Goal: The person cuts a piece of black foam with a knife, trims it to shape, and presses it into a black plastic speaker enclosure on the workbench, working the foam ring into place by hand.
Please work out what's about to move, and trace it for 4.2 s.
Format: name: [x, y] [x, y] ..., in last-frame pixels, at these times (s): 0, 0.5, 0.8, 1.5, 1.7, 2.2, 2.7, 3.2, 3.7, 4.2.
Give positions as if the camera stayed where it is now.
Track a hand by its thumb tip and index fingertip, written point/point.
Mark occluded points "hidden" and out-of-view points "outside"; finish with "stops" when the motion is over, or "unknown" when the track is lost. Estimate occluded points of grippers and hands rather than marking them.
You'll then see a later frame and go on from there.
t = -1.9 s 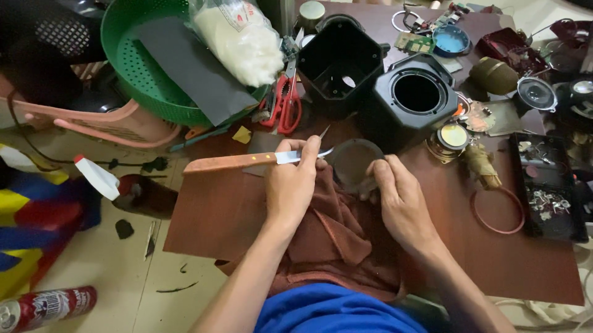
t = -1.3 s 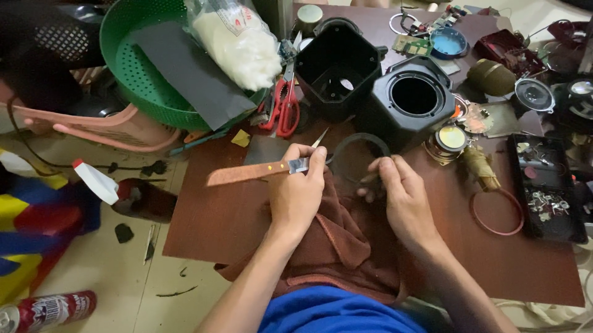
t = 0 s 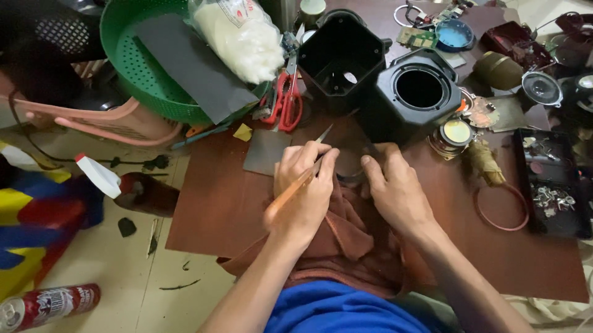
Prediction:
wooden-handled knife: [295, 188] [278, 210] [280, 206] [322, 196] [340, 209] [332, 211] [300, 203] [295, 201] [293, 187] [220, 173]
black foam ring: [352, 159] [341, 167] [345, 170] [363, 171] [370, 172] [368, 171] [365, 171] [347, 165] stops
black speaker enclosure with round opening: [412, 99] [412, 99] [412, 99] [412, 99] [412, 99] [412, 99] [412, 99] [417, 101] [407, 136] [418, 143]
left hand: [335, 154]/[330, 152] [324, 168]/[319, 164] [327, 166]/[321, 163] [354, 160]/[348, 156] [366, 167]/[362, 165] [356, 163]/[353, 162] [350, 160]/[345, 159] [345, 154]/[338, 153] [340, 155]/[334, 153] [251, 125]/[268, 137]
right hand: [366, 159]/[374, 146] [345, 171]/[368, 151] [344, 188]/[357, 150] [347, 182]/[372, 154] [349, 183]/[366, 153] [347, 182]/[370, 154] [347, 187]/[370, 155] [396, 136]/[425, 109] [397, 165]/[445, 102] [390, 171]/[494, 134]

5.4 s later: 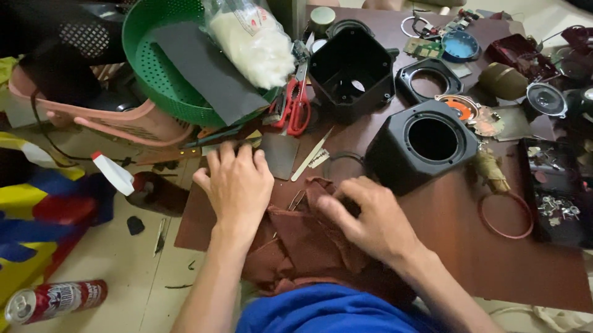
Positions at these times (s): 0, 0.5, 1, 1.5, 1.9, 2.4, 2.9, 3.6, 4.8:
wooden-handled knife: [193, 151] [193, 151] [170, 166] [153, 173] [159, 195] [166, 223] [211, 179] [223, 240] [239, 218]
black foam ring: [346, 168] [328, 163] [327, 166] [322, 173] [320, 173] [350, 172] stops
left hand: [259, 154]/[251, 153] [242, 157]/[239, 141] [245, 153]/[229, 145] [246, 150]/[208, 140] [234, 150]/[215, 152] [227, 147]/[210, 146] [237, 141]/[226, 141] [307, 172]/[297, 167] [317, 170]/[308, 168]
right hand: [324, 204]/[339, 201] [311, 164]/[331, 146] [308, 171]/[331, 154] [308, 174]/[313, 153] [309, 175]/[312, 153] [248, 158]/[258, 144] [276, 124]/[280, 125] [325, 177]/[322, 165] [327, 175]/[333, 165]

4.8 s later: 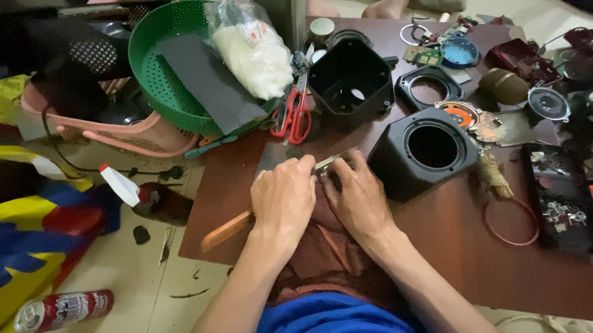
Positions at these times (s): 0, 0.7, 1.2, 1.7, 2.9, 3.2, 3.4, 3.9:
wooden-handled knife: [239, 224] [237, 208] [257, 201] stops
black speaker enclosure with round opening: [423, 154] [423, 154] [423, 154] [423, 154] [380, 169] stops
left hand: [315, 176]/[306, 174] [320, 176]/[315, 172] [342, 181]/[353, 157] [340, 151]/[341, 149] [384, 145]/[376, 146] [381, 140]/[374, 141] [386, 141]/[377, 141] [385, 143]/[378, 144]
right hand: [325, 180]/[331, 170] [329, 177]/[337, 153] [350, 182]/[355, 172] [453, 159]/[495, 102] [354, 198]/[417, 140] stops

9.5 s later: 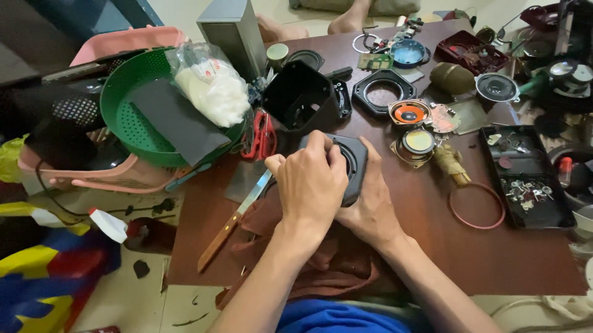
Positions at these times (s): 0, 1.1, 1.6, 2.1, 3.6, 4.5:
right hand: [323, 197]/[364, 137] [322, 197]/[366, 137] [323, 197]/[367, 135] [323, 197]/[366, 134] [324, 195]/[366, 134] [335, 201]/[367, 132]

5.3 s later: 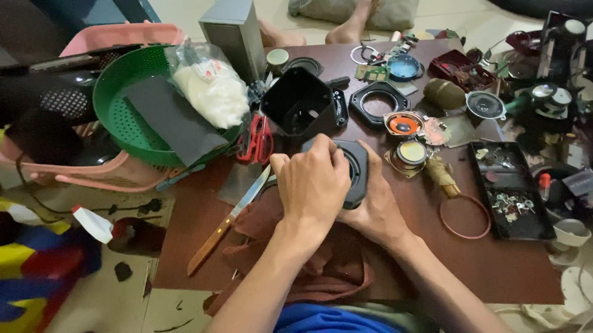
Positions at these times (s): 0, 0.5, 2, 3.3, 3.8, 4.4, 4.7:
left hand: [338, 149]/[333, 155] [340, 151]/[334, 155] [338, 146]/[332, 149] [346, 151]/[338, 155] [346, 150]/[339, 154] [351, 157]/[343, 160] [351, 156]/[344, 159]

